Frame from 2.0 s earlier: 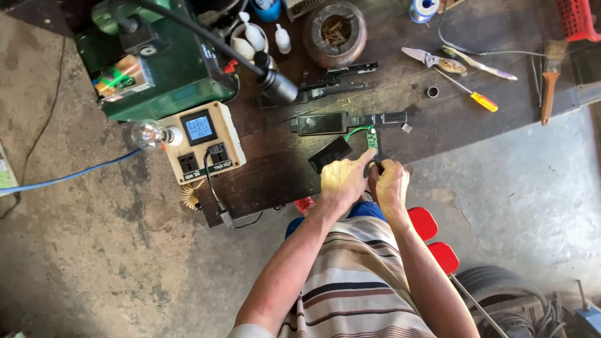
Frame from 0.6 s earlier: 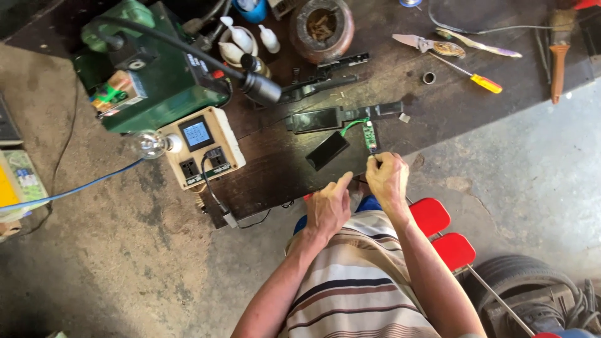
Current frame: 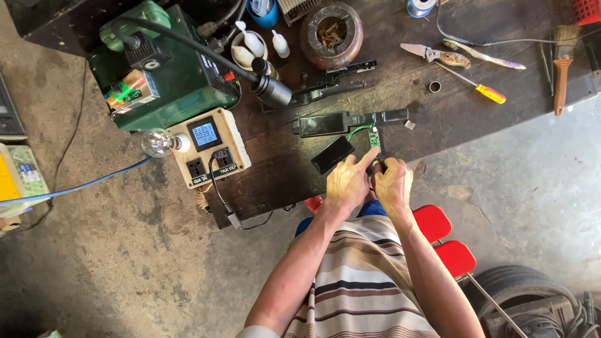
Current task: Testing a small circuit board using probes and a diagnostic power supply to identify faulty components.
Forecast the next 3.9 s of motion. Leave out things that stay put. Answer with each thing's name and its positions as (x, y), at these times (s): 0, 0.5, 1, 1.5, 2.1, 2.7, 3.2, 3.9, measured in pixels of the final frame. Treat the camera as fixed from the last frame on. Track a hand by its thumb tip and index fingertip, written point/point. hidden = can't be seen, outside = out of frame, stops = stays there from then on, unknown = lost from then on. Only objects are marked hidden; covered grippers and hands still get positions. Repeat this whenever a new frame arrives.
right hand: (377, 165)/(380, 170) (377, 166)/(380, 169) (377, 166)/(379, 168) (379, 165)/(381, 168) (379, 166)/(381, 170) (377, 171)/(379, 171) (382, 165)/(386, 183) (380, 167)/(382, 171)

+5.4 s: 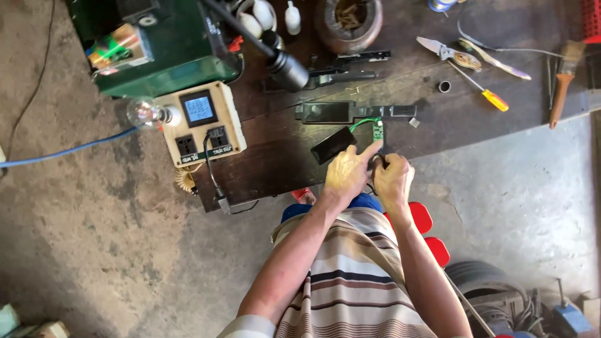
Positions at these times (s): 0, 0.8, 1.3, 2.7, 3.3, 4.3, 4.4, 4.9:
left hand: (364, 162)/(383, 143) (370, 163)/(382, 145) (366, 162)/(384, 143) (375, 166)/(379, 142) (370, 174)/(384, 145) (367, 162)/(384, 146) stops
right hand: (379, 160)/(377, 164) (376, 159)/(379, 164) (377, 159)/(379, 164) (381, 161)/(386, 180) (379, 161)/(380, 165) stops

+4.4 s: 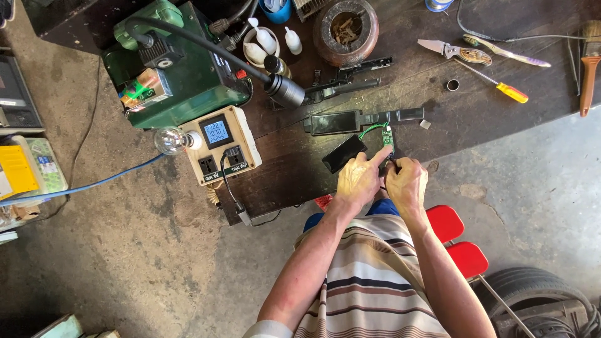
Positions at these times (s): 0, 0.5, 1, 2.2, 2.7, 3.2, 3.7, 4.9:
left hand: (378, 168)/(393, 149) (375, 169)/(389, 145) (369, 195)/(368, 193) (380, 177)/(390, 149) (378, 172)/(390, 150) (376, 171)/(390, 149) (381, 166)/(391, 149) (383, 174)/(389, 150)
right hand: (390, 165)/(392, 168) (388, 166)/(390, 169) (394, 165)/(396, 180) (390, 166)/(393, 170) (390, 165)/(392, 170) (389, 165)/(392, 170) (392, 165)/(394, 171) (394, 164)/(395, 174)

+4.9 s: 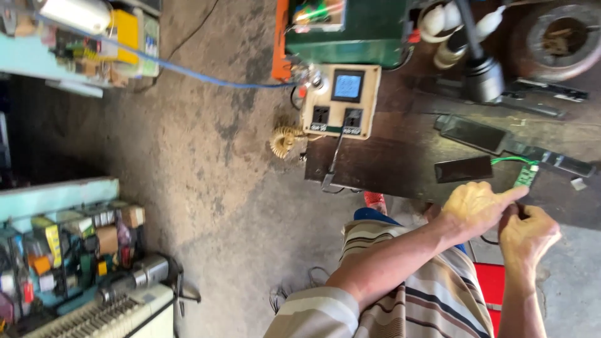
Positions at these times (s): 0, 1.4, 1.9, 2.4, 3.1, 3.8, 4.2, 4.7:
left hand: (501, 210)/(524, 189) (479, 207)/(508, 194) (484, 194)/(521, 187) (491, 209)/(529, 191) (505, 209)/(531, 192) (490, 196)/(526, 191) stops

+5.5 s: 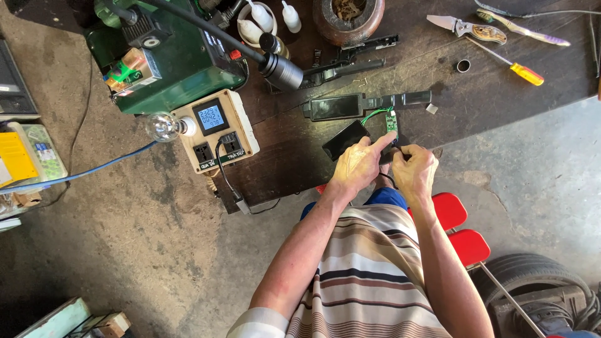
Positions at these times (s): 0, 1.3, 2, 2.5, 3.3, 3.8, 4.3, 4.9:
left hand: (376, 154)/(398, 136) (377, 154)/(396, 134) (363, 180)/(369, 177) (363, 186)/(364, 166) (371, 188)/(375, 178) (368, 182)/(368, 183) (364, 184)/(367, 176) (372, 185)/(373, 170)

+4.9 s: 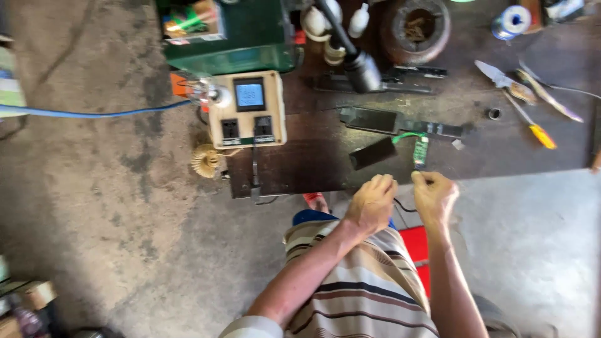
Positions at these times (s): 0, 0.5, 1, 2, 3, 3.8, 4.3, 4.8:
left hand: (390, 202)/(395, 188) (397, 180)/(415, 163) (395, 180)/(422, 160) (399, 183)/(423, 159) (404, 177)/(427, 162) (405, 177)/(426, 163) (409, 177)/(430, 161) (397, 199)/(395, 197)
right hand: (417, 175)/(419, 175) (419, 176)/(420, 175) (420, 179)/(417, 176) (421, 178)/(416, 190) (417, 179)/(416, 177) stops

